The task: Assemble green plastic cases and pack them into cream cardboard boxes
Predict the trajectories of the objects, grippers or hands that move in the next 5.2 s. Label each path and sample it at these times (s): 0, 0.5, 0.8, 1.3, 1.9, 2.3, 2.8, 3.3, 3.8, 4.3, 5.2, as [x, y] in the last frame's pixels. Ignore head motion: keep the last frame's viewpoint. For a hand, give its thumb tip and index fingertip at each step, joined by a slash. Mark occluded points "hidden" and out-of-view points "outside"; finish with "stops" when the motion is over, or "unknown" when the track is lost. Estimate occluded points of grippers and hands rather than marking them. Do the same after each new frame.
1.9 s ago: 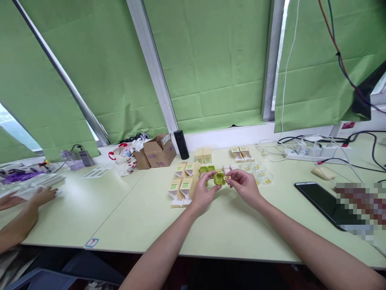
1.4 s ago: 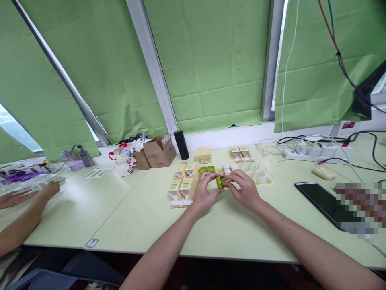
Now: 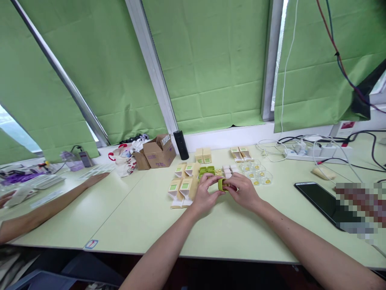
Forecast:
left hand: [224, 192]/[224, 179] [220, 188]/[219, 174] [224, 189]/[219, 174] [218, 181]/[219, 183] [218, 182]/[219, 187] [218, 182]/[218, 186] [217, 182]/[218, 186] [217, 182]/[217, 186] [216, 182]/[216, 187] [215, 182]/[215, 186] [222, 188]/[221, 175]
right hand: [225, 184]/[224, 187] [228, 184]/[222, 178] [226, 187]/[219, 174] [227, 184]/[223, 174] [227, 186]/[222, 177] [226, 186]/[221, 177] [225, 186]/[222, 177] [225, 186]/[222, 177] [225, 186]/[222, 177] [225, 186]/[223, 177] [227, 186]/[221, 182]

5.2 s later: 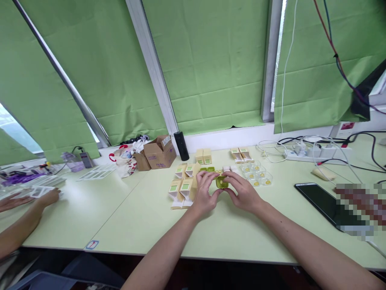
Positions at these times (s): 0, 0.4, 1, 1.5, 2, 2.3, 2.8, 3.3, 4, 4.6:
green plastic case: [222, 183] [222, 183] [221, 182] [221, 182] [221, 180] [220, 181] [223, 177] [222, 179] [216, 179] [212, 177]
small yellow ring pin: hidden hidden hidden hidden hidden hidden [222, 182] [224, 184] [213, 181] [207, 179]
left hand: [222, 189]/[221, 176] [221, 187]/[221, 176] [221, 187]/[220, 175] [221, 187]/[220, 174] [220, 186]/[219, 174] [221, 186]/[219, 173] [217, 184]/[217, 172] [219, 186]/[220, 173] [218, 184]/[215, 174] [217, 183]/[212, 171]
right hand: [227, 186]/[221, 183] [227, 186]/[219, 183] [227, 185]/[220, 183] [228, 185]/[219, 183] [227, 185]/[218, 182] [227, 185]/[217, 181] [228, 182]/[225, 175] [229, 178]/[227, 179] [241, 171]/[237, 170] [240, 177]/[237, 178]

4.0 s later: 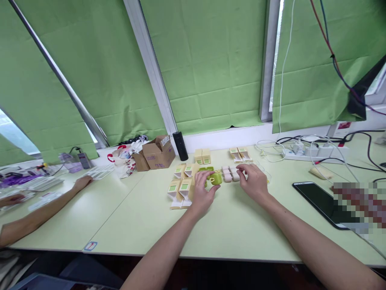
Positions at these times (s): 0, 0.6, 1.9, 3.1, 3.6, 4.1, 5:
white plastic insert: [236, 176] [235, 175] [228, 174] [226, 177] [224, 179] stops
right hand: [239, 171]/[236, 170] [239, 177]/[236, 178] [229, 177]/[228, 171] [226, 180]/[223, 172] [224, 180]/[222, 178] stops

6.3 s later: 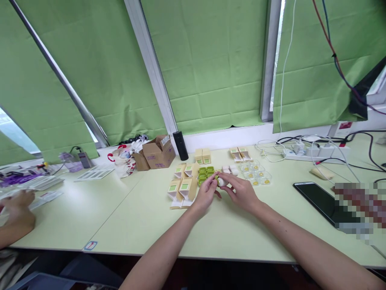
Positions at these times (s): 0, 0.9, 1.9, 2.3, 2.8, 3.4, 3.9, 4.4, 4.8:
green plastic case: [217, 180] [215, 179] [216, 181] [217, 180] [219, 179] [221, 180] [221, 181] [214, 175] [211, 172]
small yellow ring pin: hidden hidden hidden hidden hidden [221, 185] [221, 181] [211, 173] [206, 170]
white plastic insert: [221, 182] [217, 182] [218, 183] [221, 181] [223, 177] hidden hidden [215, 181] [214, 177]
clear plastic cover with yellow dot: [255, 182] [255, 182] [255, 182] [255, 182] [255, 182] [255, 182] [250, 180] [246, 179] [224, 190]
left hand: [219, 180]/[222, 173] [220, 179]/[219, 171] [224, 183]/[222, 172] [224, 184]/[220, 170] [214, 179]/[212, 171] [216, 187]/[221, 175] [221, 187]/[220, 175] [216, 178]/[214, 175] [210, 174]/[211, 177]
right hand: [223, 184]/[217, 175] [223, 185]/[215, 176] [224, 185]/[217, 179] [225, 185]/[220, 174] [222, 183]/[222, 174] [224, 175]/[224, 176] [228, 176]/[228, 179] [250, 182]/[249, 183] [227, 195]/[228, 195]

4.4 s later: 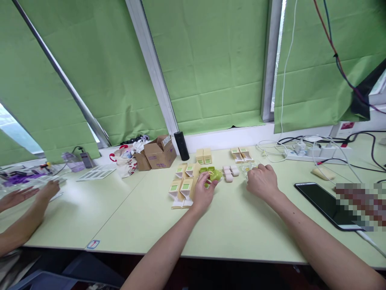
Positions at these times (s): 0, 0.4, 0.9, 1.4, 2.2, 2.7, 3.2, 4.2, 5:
green plastic case: [215, 176] [212, 172] [208, 172] [209, 172] [211, 173] [216, 176] [219, 177] [220, 179] [222, 178]
small yellow ring pin: [212, 173] [208, 170] [205, 170] [205, 170] [207, 170] [212, 172] [215, 173] [218, 175] [220, 175]
clear plastic cover with yellow dot: [247, 179] [226, 191] [227, 193] [226, 180] [224, 183] [222, 186] [222, 186] [222, 185] [223, 182]
left hand: [217, 178]/[215, 176] [211, 174]/[212, 177] [206, 172]/[209, 183] [206, 172]/[210, 182] [210, 174]/[212, 182] [215, 177]/[217, 178] [218, 180]/[218, 178] [220, 180]/[217, 175] [223, 183]/[218, 175]
right hand: [251, 183]/[250, 183] [228, 195]/[229, 195] [235, 198]/[227, 188] [230, 177]/[224, 174] [223, 189]/[226, 176] [223, 190]/[225, 178] [225, 191]/[225, 178] [223, 189]/[223, 174] [226, 182]/[224, 173]

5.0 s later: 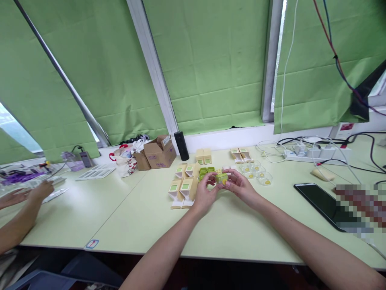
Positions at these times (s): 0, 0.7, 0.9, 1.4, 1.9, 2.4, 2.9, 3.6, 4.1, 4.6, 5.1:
green plastic case: [222, 178] [224, 175] [223, 177] [220, 181] [226, 191] [227, 193] [227, 193] [227, 193] [227, 193] hidden hidden
small yellow ring pin: [220, 175] [224, 172] [221, 174] [219, 180] [226, 189] [228, 191] [228, 191] hidden hidden hidden hidden
clear plastic cover with yellow dot: [223, 182] [226, 179] [226, 181] [223, 185] [227, 197] [228, 200] stops
cream cardboard box: [236, 155] [236, 155] [236, 155] [236, 155] [236, 155] [236, 155] [230, 152] [211, 168] [209, 157] [226, 179] [227, 180]
left hand: [222, 183]/[217, 175] [219, 181]/[218, 174] [222, 182]/[218, 172] [224, 187]/[220, 175] [231, 200]/[228, 189] [226, 192]/[226, 183] [216, 182]/[219, 180] [202, 165]/[213, 173] [210, 162]/[209, 162] [216, 180]/[219, 175] [218, 182]/[220, 174]
right hand: [226, 182]/[224, 173] [231, 177]/[226, 169] [229, 181]/[227, 168] [227, 182]/[226, 170] [241, 166]/[237, 166] [231, 162]/[237, 167] [229, 159]/[230, 157] [230, 188]/[221, 190] [232, 183]/[227, 179] [240, 174]/[236, 165] [240, 175]/[236, 167]

